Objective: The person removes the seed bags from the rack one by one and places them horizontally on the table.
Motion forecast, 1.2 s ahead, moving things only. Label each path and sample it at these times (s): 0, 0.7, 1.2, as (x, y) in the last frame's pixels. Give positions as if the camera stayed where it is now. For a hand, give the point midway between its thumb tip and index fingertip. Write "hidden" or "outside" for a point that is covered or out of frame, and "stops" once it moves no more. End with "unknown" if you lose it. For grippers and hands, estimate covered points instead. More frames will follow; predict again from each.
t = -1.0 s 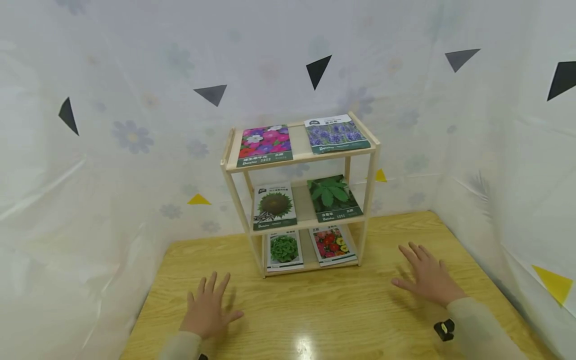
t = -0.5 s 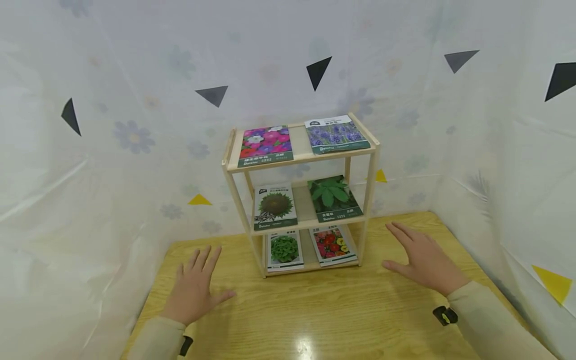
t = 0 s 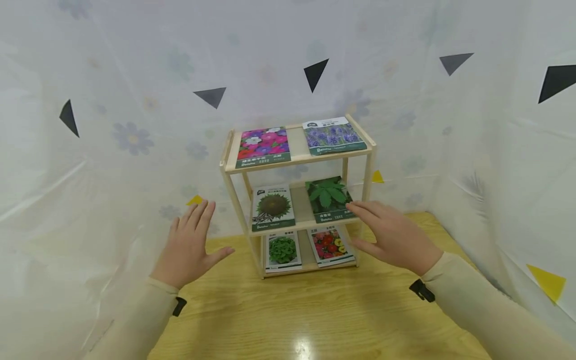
left hand: (227, 227) (235, 175) (238, 163)
right hand: (351, 225) (298, 181) (283, 161)

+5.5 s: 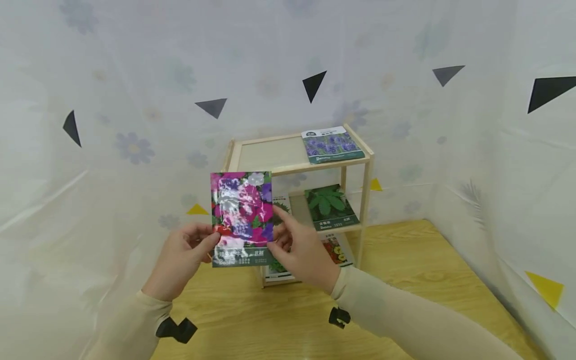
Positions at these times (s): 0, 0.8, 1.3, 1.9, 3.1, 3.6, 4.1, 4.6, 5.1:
pink petunia seed packet: (242, 219) (219, 287) (216, 309) (214, 320) (208, 329) (208, 327) (206, 328) (205, 330) (199, 348)
left hand: (222, 234) (201, 295) (200, 322) (198, 337) unknown
right hand: (272, 225) (240, 289) (236, 314) (231, 332) (223, 357) (223, 354) (219, 349) (224, 347) (252, 326)

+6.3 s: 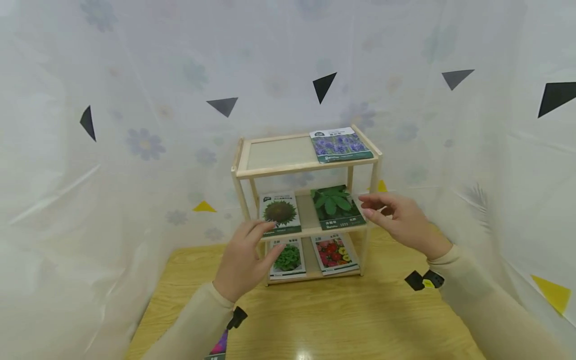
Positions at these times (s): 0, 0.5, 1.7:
left hand: (283, 235) (299, 201) (332, 158)
right hand: (365, 206) (373, 181) (365, 157)

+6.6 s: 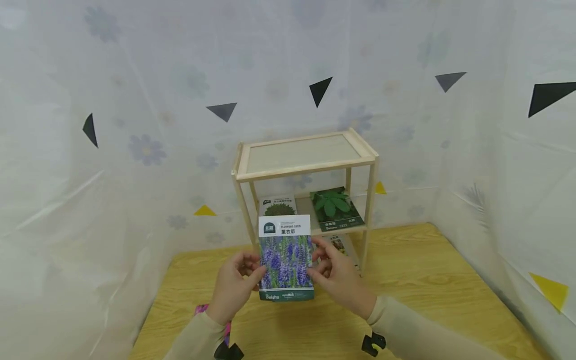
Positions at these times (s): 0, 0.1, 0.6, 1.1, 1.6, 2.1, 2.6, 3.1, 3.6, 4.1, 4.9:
purple lavender seed packet: (286, 258) (286, 263) (279, 283) (272, 298) (269, 308) (262, 318) (259, 324) (257, 328) (256, 328) (254, 328) (258, 333)
left hand: (267, 265) (266, 269) (259, 287) (254, 298) (251, 309) (244, 318) (242, 330) (240, 345) (243, 347) (245, 348) (248, 333)
right hand: (311, 255) (310, 259) (299, 282) (293, 300) (286, 309) (278, 320) (273, 333) (270, 342) (268, 346) (266, 344) (272, 328)

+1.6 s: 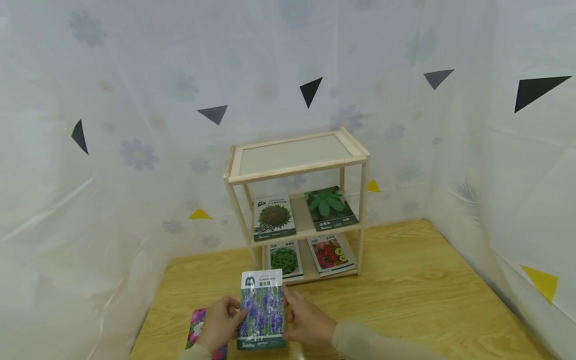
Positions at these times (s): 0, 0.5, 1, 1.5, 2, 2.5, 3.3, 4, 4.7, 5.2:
purple lavender seed packet: (262, 309) (256, 319) (253, 325) (251, 330) (251, 330) (249, 329) (254, 333) stops
left hand: (247, 311) (241, 321) (239, 333) (238, 347) (241, 349) (242, 350) (246, 336) (270, 281) (282, 243) (283, 225)
right hand: (283, 310) (275, 321) (270, 335) (268, 343) (266, 347) (264, 346) (269, 329) (293, 277) (293, 228) (290, 221)

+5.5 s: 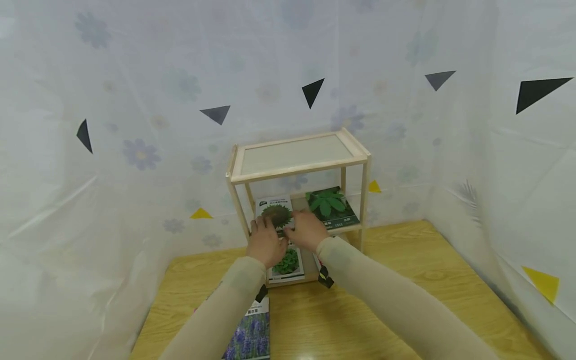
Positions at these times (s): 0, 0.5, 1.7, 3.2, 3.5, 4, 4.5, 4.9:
sunflower seed packet: (275, 217) (276, 217) (281, 222) (289, 239) (289, 244) (292, 255) (295, 270) (295, 283)
left hand: (281, 227) (279, 231) (285, 237) (274, 249) (273, 252) (274, 262) (278, 274) (279, 287)
right hand: (290, 222) (288, 225) (293, 232) (309, 248) (310, 249) (313, 254) (315, 263) (313, 275)

